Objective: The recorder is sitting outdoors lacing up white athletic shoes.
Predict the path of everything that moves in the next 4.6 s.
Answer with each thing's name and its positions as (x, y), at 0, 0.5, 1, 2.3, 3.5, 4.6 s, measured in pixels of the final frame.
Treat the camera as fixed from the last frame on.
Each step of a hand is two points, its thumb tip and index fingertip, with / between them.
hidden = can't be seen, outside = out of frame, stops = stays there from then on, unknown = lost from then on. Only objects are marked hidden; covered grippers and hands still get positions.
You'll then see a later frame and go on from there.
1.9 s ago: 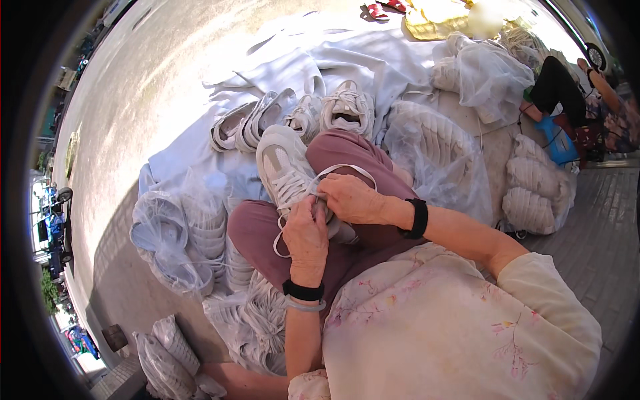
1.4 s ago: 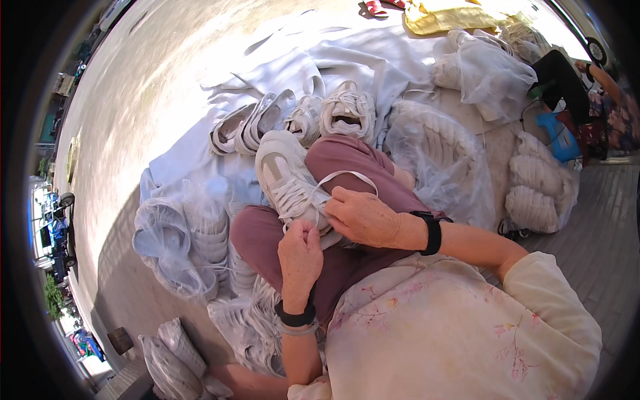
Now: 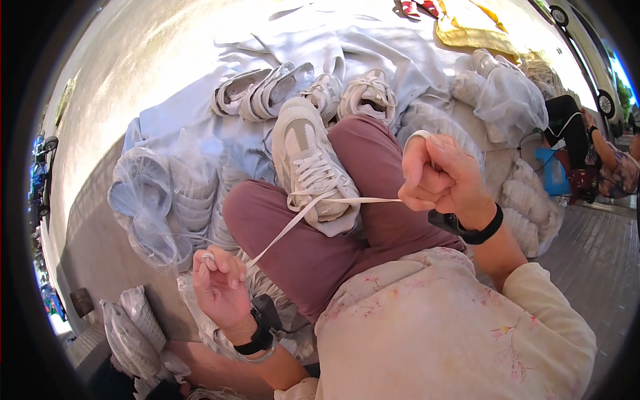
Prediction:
left hand: (197, 270)/(204, 272) (197, 264)/(208, 263) (304, 220)/(300, 206) (295, 217)/(294, 214) (296, 215)/(293, 209) (301, 214)/(296, 207)
right hand: (435, 129)/(420, 177) (471, 120)/(442, 154) (364, 189)/(367, 191) (404, 180)/(395, 181) (360, 200)/(360, 198) (348, 192)/(350, 189)

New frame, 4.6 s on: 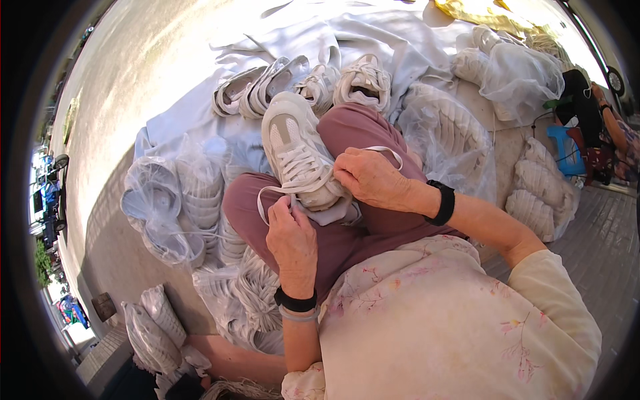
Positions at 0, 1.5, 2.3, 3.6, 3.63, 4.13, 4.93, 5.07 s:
white shoelace: (308, 186) (309, 166) (295, 167) (310, 168) stops
left hand: (295, 205)/(289, 199) (297, 170)/(291, 164) (297, 186)/(289, 179) (285, 187)/(285, 185) (286, 187)/(286, 184) (289, 190)/(287, 189) (279, 187)/(281, 184) (281, 187)/(285, 184)
right hand: (339, 181)/(342, 177) (336, 197)/(331, 185) (295, 161)/(294, 148) (340, 179)/(335, 161) (343, 176)/(339, 159) (339, 174)/(339, 164) stops

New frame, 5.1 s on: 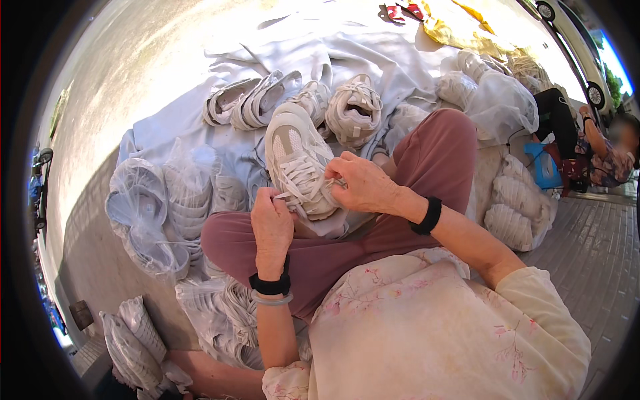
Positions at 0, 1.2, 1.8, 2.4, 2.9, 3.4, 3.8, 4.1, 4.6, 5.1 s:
stack of laced white sneaker uppers: (301, 165) (302, 165) (304, 165) (305, 165) (305, 165) (304, 165) (297, 171) (292, 169) (290, 155) (296, 167)
white shoelace: (304, 183) (306, 177) (308, 177) (310, 176) (309, 178) (309, 178) (283, 167) (275, 166) (265, 137) (270, 169)
left hand: (276, 199)/(280, 196) (278, 191)/(280, 190) (275, 191)/(276, 187) (278, 198)/(284, 199) (252, 207)/(252, 205) (345, 235)/(337, 216) (316, 231)/(307, 215) (298, 232)/(287, 216) (263, 180)/(253, 163) (309, 238)/(298, 217)
right hand: (336, 184)/(334, 176) (336, 163)/(333, 159) (340, 157)/(338, 153) (348, 159)/(346, 155) (348, 160)/(351, 142) (333, 206)/(333, 154) (335, 185)/(339, 149) (326, 193)/(330, 161) (309, 204)/(326, 166) (308, 200)/(321, 173)

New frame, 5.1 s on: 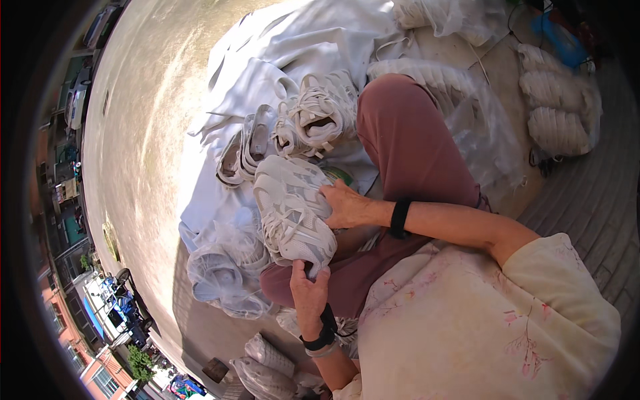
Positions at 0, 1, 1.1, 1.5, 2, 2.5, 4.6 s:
stack of laced white sneaker uppers: (294, 213) (284, 215) (289, 213) (289, 212) (289, 230) (280, 253) (248, 206)
left hand: (329, 268)/(315, 254) (300, 269)/(287, 263) (316, 265)/(302, 259) (330, 258)/(314, 251) (310, 281)/(292, 271) (295, 326)/(289, 325) (259, 301)/(239, 281)
right hand: (321, 230)/(325, 194) (323, 213)/(326, 190) (321, 214)/(325, 192) (317, 218)/(319, 191) (308, 202)/(318, 181) (313, 226)/(310, 221) (251, 200)/(262, 215)

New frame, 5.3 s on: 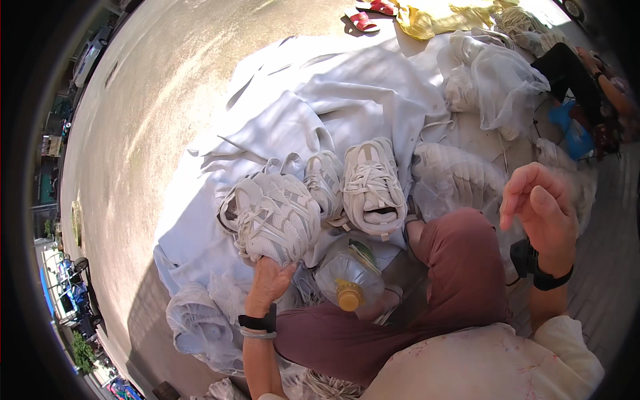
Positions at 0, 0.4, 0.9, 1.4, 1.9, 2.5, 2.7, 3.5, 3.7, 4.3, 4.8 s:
stack of laced white sneaker uppers: (275, 218) (308, 196) (319, 191) (325, 196) (324, 193) (330, 192) (324, 199) stops
white shoelace: (255, 220) (294, 200) (317, 194) (322, 198) (317, 195) (320, 192) (319, 195) hidden hidden hidden hidden
translucent plastic bag: (458, 180) (458, 180) (458, 180) (458, 180) (458, 180) (458, 180) (458, 180) (452, 212) (443, 206) (489, 223) (484, 247)
left hand: (294, 267)/(285, 249) (317, 251)/(312, 240) (323, 240)/(325, 226) (342, 237)/(337, 219) (345, 242)/(330, 222) (321, 242)/(314, 233) (278, 279)/(274, 271) (305, 381)/(303, 375) (317, 376)/(313, 369) (341, 361)/(337, 352) (481, 314)/(463, 283)
right hand: (544, 190)/(516, 192) (479, 256)/(485, 238) (486, 256)/(490, 245) (489, 258)/(493, 244) (478, 262)/(487, 248) (479, 236)/(480, 229) (491, 209)/(489, 208) (481, 216)/(485, 213) (483, 225)/(485, 225) (524, 225)/(520, 223) (488, 269)/(485, 275)

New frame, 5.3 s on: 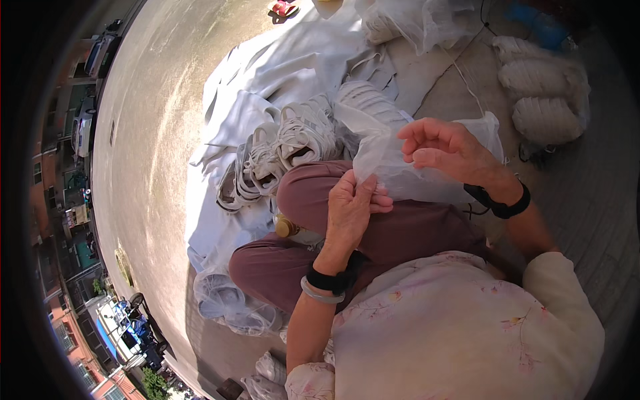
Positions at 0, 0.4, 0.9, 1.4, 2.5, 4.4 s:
translucent plastic bag: (405, 150) (385, 147) (408, 157) (436, 158) (411, 178) (383, 168)
stack of unlaced white sneaker uppers: (372, 115) (372, 115) (385, 120) (403, 128) (383, 125) (400, 152)
left hand: (370, 175)/(376, 176) (300, 156)/(313, 170) (401, 208)/(407, 182) (461, 232)/(468, 200) (342, 269)/(343, 262) (242, 180)/(243, 173)
right hand: (420, 153)/(405, 148) (457, 156)/(445, 159) (403, 181)/(392, 183) (415, 194)/(404, 197) (395, 148)/(384, 143) (424, 141)/(411, 135)

